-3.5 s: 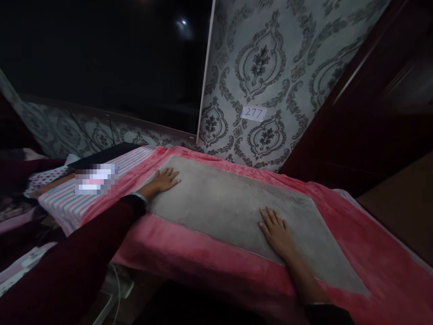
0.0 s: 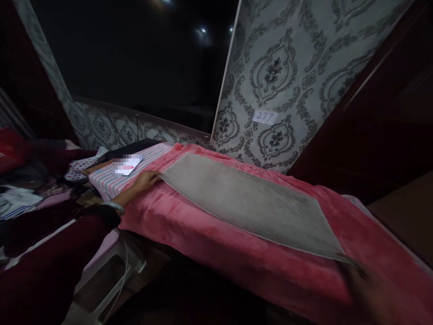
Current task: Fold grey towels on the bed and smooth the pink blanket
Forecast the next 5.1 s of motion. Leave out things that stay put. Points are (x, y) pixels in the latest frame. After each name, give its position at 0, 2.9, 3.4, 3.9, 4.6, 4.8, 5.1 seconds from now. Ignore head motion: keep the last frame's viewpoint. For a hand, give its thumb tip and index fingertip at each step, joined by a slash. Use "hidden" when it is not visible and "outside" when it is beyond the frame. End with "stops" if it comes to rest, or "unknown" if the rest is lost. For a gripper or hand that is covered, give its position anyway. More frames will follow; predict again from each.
grey towel: (249, 200) (258, 200) (261, 201) stops
left hand: (161, 177)/(163, 178) (217, 180)/(216, 176) (220, 182)/(218, 176) (219, 184)/(223, 179) (222, 188)/(223, 182) (225, 188)/(222, 180) (228, 190)/(221, 188)
right hand: (345, 257)/(337, 260) (258, 196)/(258, 183) (264, 197)/(264, 185) unknown

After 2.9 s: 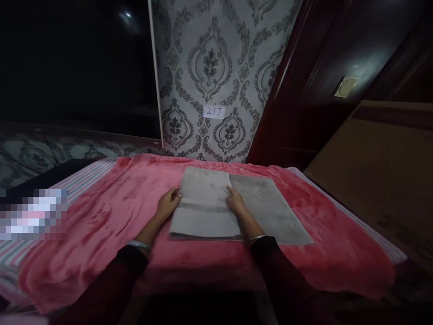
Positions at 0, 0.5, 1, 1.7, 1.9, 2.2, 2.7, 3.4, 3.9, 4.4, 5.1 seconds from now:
left hand: (180, 195)/(179, 189) (183, 198)/(181, 189) (183, 199)/(186, 192) (188, 202)/(188, 194) (191, 201)/(186, 193) (195, 202)/(187, 202) (183, 199)/(176, 200) (183, 187)/(185, 177) (188, 181)/(189, 173) (201, 188)/(200, 178) (202, 187)/(200, 178)

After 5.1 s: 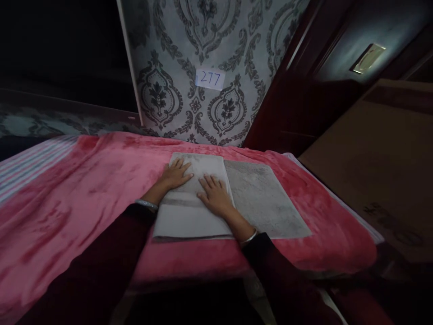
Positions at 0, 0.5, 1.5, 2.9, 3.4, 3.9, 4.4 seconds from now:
left hand: (192, 175)/(190, 164) (195, 201)/(194, 183) (197, 197)/(196, 180) (223, 167)/(218, 158) (199, 177)/(203, 168) (197, 167)/(201, 160) (196, 160)/(195, 153)
right hand: (197, 194)/(197, 179) (204, 193)/(205, 179) (212, 223)/(211, 204) (215, 225)/(212, 206) (208, 219)/(203, 205) (189, 225)/(182, 205) (189, 223)/(183, 204)

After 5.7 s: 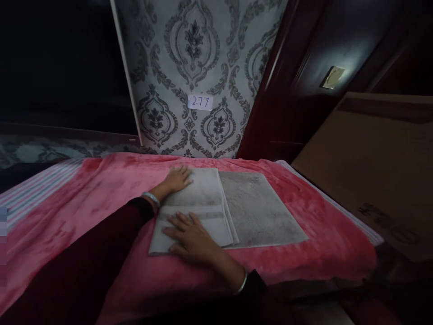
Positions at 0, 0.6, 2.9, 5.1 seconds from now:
grey towel: (218, 207) (218, 207) (217, 205) (203, 202)
left hand: (193, 181)/(192, 171) (218, 182)/(218, 175) (185, 181)/(192, 176) (196, 176)/(194, 177)
right hand: (168, 252)/(162, 231) (202, 241)/(198, 220) (282, 197)/(273, 193) (203, 242)/(192, 222)

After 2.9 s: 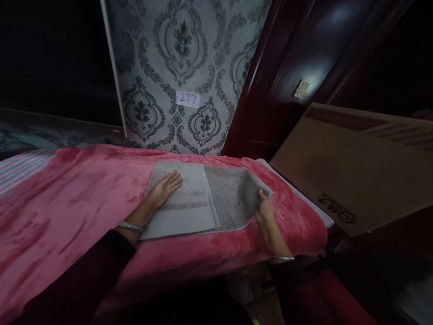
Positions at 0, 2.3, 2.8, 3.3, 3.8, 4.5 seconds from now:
grey towel: (202, 198) (188, 196) (189, 195) (187, 196) (188, 195) (185, 197)
left hand: (171, 174)/(177, 170) (182, 171)/(180, 172) (182, 173)/(180, 171) (183, 170)/(181, 173) (208, 226)/(215, 211) (228, 241)/(229, 222)
right hand: (257, 187)/(250, 185) (187, 230)/(177, 213) (190, 227)/(177, 215) (206, 214)/(196, 207) (223, 193)/(217, 196) (217, 200)/(212, 199)

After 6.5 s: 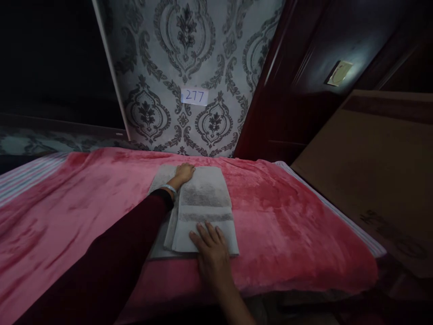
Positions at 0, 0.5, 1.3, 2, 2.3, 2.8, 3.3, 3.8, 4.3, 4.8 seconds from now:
grey towel: (195, 208) (195, 209) (186, 210) stops
left hand: (194, 169)/(193, 169) (194, 168)/(194, 170) (202, 218)/(205, 196) (199, 230)/(199, 200) (197, 235)/(199, 203) (196, 245)/(206, 217) (196, 237)/(202, 220) (183, 208)/(191, 192) (181, 200)/(190, 196) (193, 233)/(200, 212)
right hand: (205, 253)/(188, 234) (202, 253)/(188, 239) (211, 219)/(205, 209) (195, 187)/(193, 177) (183, 183)/(182, 174) (184, 176)/(183, 170) (188, 170)/(188, 163) (185, 207)/(188, 193) (156, 245)/(169, 220) (202, 233)/(203, 215)

